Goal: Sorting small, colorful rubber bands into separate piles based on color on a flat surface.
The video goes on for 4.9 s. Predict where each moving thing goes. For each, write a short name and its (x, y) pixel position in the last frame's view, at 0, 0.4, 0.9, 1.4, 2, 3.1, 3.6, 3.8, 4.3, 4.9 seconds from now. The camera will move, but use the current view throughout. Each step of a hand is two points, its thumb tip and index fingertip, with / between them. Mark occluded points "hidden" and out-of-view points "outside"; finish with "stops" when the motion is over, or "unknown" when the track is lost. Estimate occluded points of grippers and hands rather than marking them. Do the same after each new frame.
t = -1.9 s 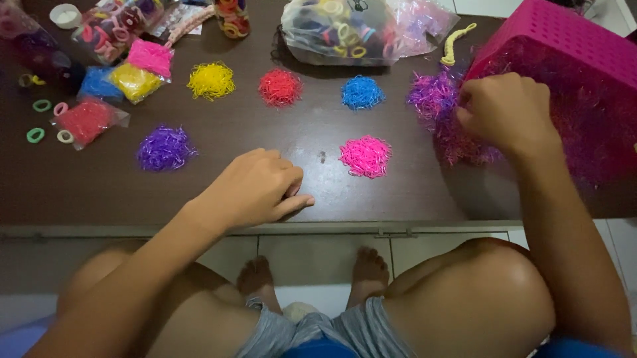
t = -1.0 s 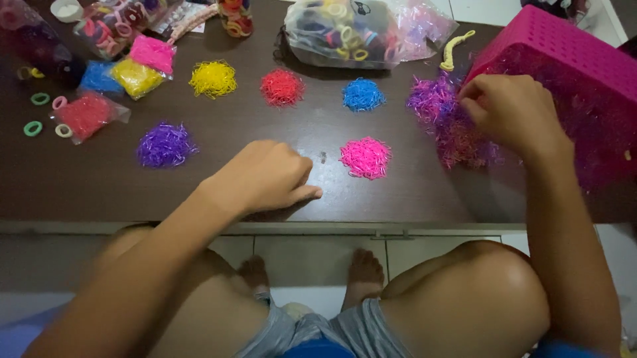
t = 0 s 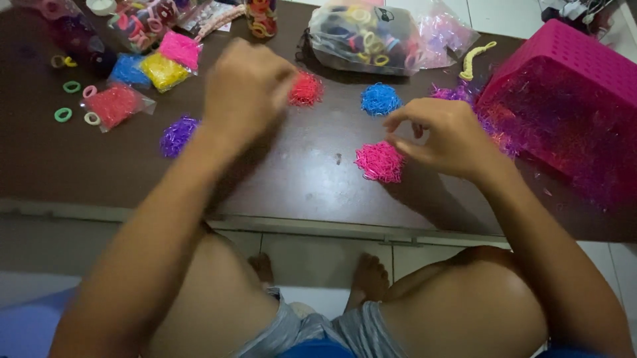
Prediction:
yellow rubber band: (297, 74) (227, 57) (225, 60) hidden hidden hidden hidden hidden hidden hidden
left hand: (290, 78)/(288, 73) (220, 62)/(219, 48) (214, 65)/(220, 51) (265, 81)/(258, 51) (257, 85)/(250, 64) (245, 98)/(254, 54) (262, 81)/(258, 57) (291, 117)/(278, 107) (298, 170)/(283, 159) (301, 172)/(284, 161)
right hand: (394, 138)/(388, 126) (402, 143)/(394, 129) (403, 145)/(396, 131) (406, 143)/(399, 131) (408, 144)/(404, 134) (418, 143)/(413, 128) (477, 117)/(468, 100) (471, 121)/(464, 109) (445, 129)/(433, 121) (452, 131)/(449, 120)

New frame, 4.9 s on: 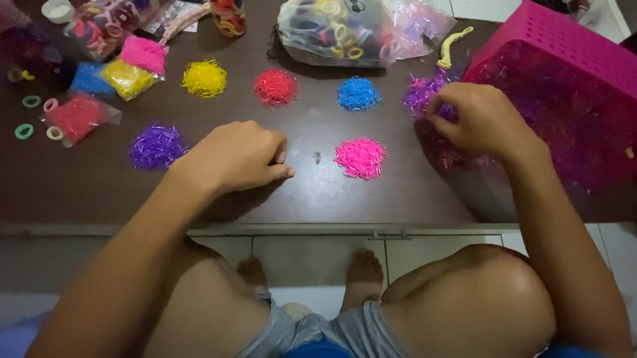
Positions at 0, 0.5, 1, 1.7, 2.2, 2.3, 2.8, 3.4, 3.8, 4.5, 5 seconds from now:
pink rubber band: hidden hidden (429, 108) (360, 138) hidden hidden hidden hidden hidden hidden hidden
red rubber band: hidden hidden hidden hidden hidden hidden (432, 103) (358, 147) (339, 125) (289, 79) hidden
left hand: (286, 174)/(269, 163) (286, 172)/(272, 161) (284, 170)/(270, 166) (349, 155)/(348, 134) (340, 153)/(337, 134) (339, 153)/(337, 134) (339, 154)/(338, 135) (356, 155)/(356, 139) (332, 129)/(331, 124) (286, 88)/(288, 82) (335, 143)/(336, 134)
right hand: (440, 122)/(436, 111) (437, 117)/(438, 106) (436, 114)/(442, 109) (373, 141)/(373, 138) (435, 111)/(445, 107) (437, 113)/(446, 108) (445, 112)/(444, 104) (372, 150)/(371, 141) (382, 149)/(383, 141) (450, 113)/(445, 107) (458, 115)/(456, 100)

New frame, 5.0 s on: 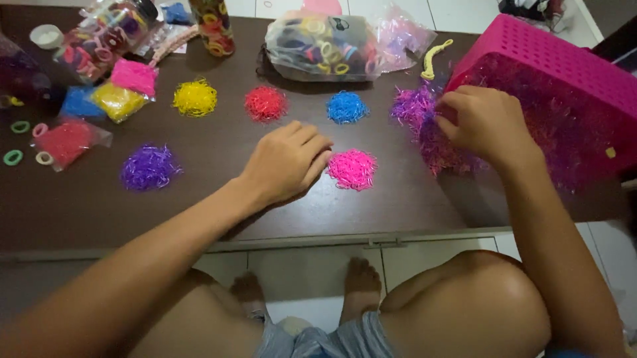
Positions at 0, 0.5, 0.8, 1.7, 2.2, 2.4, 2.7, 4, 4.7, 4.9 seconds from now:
blue rubber band: hidden (438, 106) (415, 99) hidden hidden hidden hidden hidden hidden hidden
left hand: (327, 153)/(327, 145) (331, 156)/(330, 148) (337, 153)/(329, 147) (330, 156)/(328, 146) (354, 180)/(351, 129) (367, 191)/(371, 134) (365, 190)/(375, 147) (368, 196)/(367, 131) (361, 199)/(366, 127) (369, 192)/(381, 138)
right hand: (446, 121)/(442, 106) (446, 109)/(445, 102) (421, 107)/(423, 100) (333, 121)/(343, 83) (395, 90)/(388, 71) (417, 104)/(403, 95) (419, 117)/(420, 108) (400, 123)/(399, 115) (398, 128)/(400, 124) (441, 111)/(433, 98)

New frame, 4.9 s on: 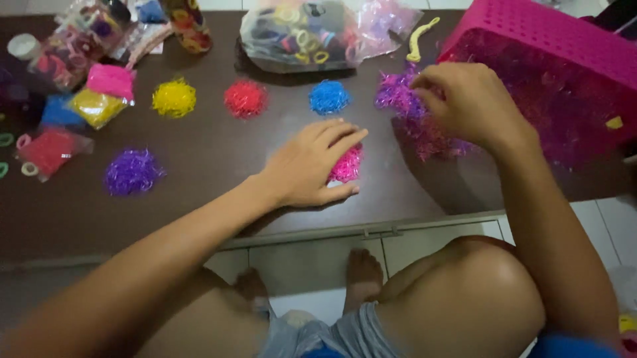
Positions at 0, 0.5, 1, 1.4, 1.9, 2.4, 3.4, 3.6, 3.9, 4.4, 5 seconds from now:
small rubber band: hidden hidden hidden (399, 102) (342, 130) (260, 107) hidden hidden hidden hidden hidden
left hand: (351, 187)/(360, 131) (353, 187)/(365, 137) (356, 183)/(359, 130) (356, 180)/(356, 128) (345, 147)/(341, 122) (249, 121)/(247, 113) (161, 145)/(155, 132) (241, 173)/(230, 160) (280, 198)/(271, 195) (274, 189)/(267, 192) (267, 187)/(262, 183)
right hand: (421, 99)/(412, 86) (416, 107)/(415, 99) (394, 110)/(400, 102) (400, 104)/(410, 100) (354, 134)/(364, 130) (341, 133)/(336, 125) (413, 100)/(408, 91) (418, 107)/(413, 101) (418, 117)/(408, 111) (400, 130)/(404, 118) (431, 101)/(428, 97)

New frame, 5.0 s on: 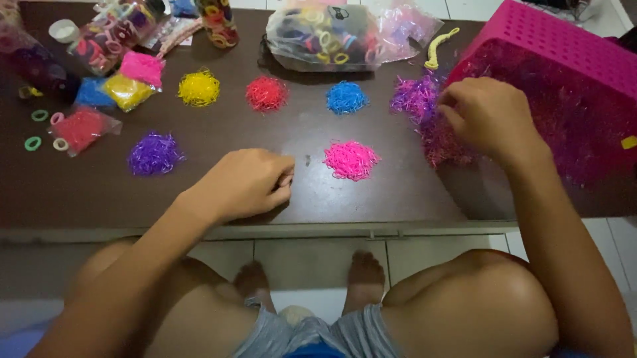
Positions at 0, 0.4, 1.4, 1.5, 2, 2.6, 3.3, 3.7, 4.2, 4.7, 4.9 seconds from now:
yellow rubber band: hidden hidden hidden hidden hidden hidden hidden (439, 107) (345, 131) (206, 65) (188, 68)
left hand: (281, 186)/(276, 181) (281, 185)/(274, 182) (291, 182)/(285, 177) (300, 175)/(292, 170) (355, 142)/(355, 122) (358, 163)/(355, 141) (337, 159)/(337, 134) (335, 161)/(337, 134) (342, 138)/(341, 130) (202, 67)/(195, 65) (182, 69)/(174, 66)
right hand: (448, 111)/(444, 107) (464, 116)/(456, 108) (455, 125)/(456, 118) (455, 119)/(454, 115) (435, 108)/(430, 97) (449, 114)/(445, 100) (443, 124)/(437, 117) (446, 112)/(442, 103) (354, 132)/(351, 127) (369, 102)/(365, 95) (375, 101)/(372, 95)

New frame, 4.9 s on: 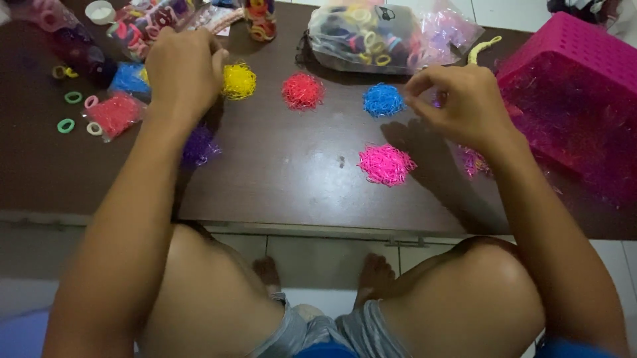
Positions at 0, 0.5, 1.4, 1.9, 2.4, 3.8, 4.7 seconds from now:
small rubber band: hidden hidden (439, 122) (408, 126) (378, 143) hidden hidden
left hand: (217, 54)/(210, 50) (263, 75)/(252, 68) (310, 150)/(296, 152) (354, 147)/(350, 126) (373, 146)/(369, 144) (332, 156)/(321, 149) (330, 163)/(320, 154)
right hand: (411, 99)/(410, 93) (466, 106)/(458, 97) (441, 123)/(453, 116) (410, 127)/(420, 120) (380, 137)/(394, 141) (479, 135)/(473, 120) (481, 118)/(474, 101)

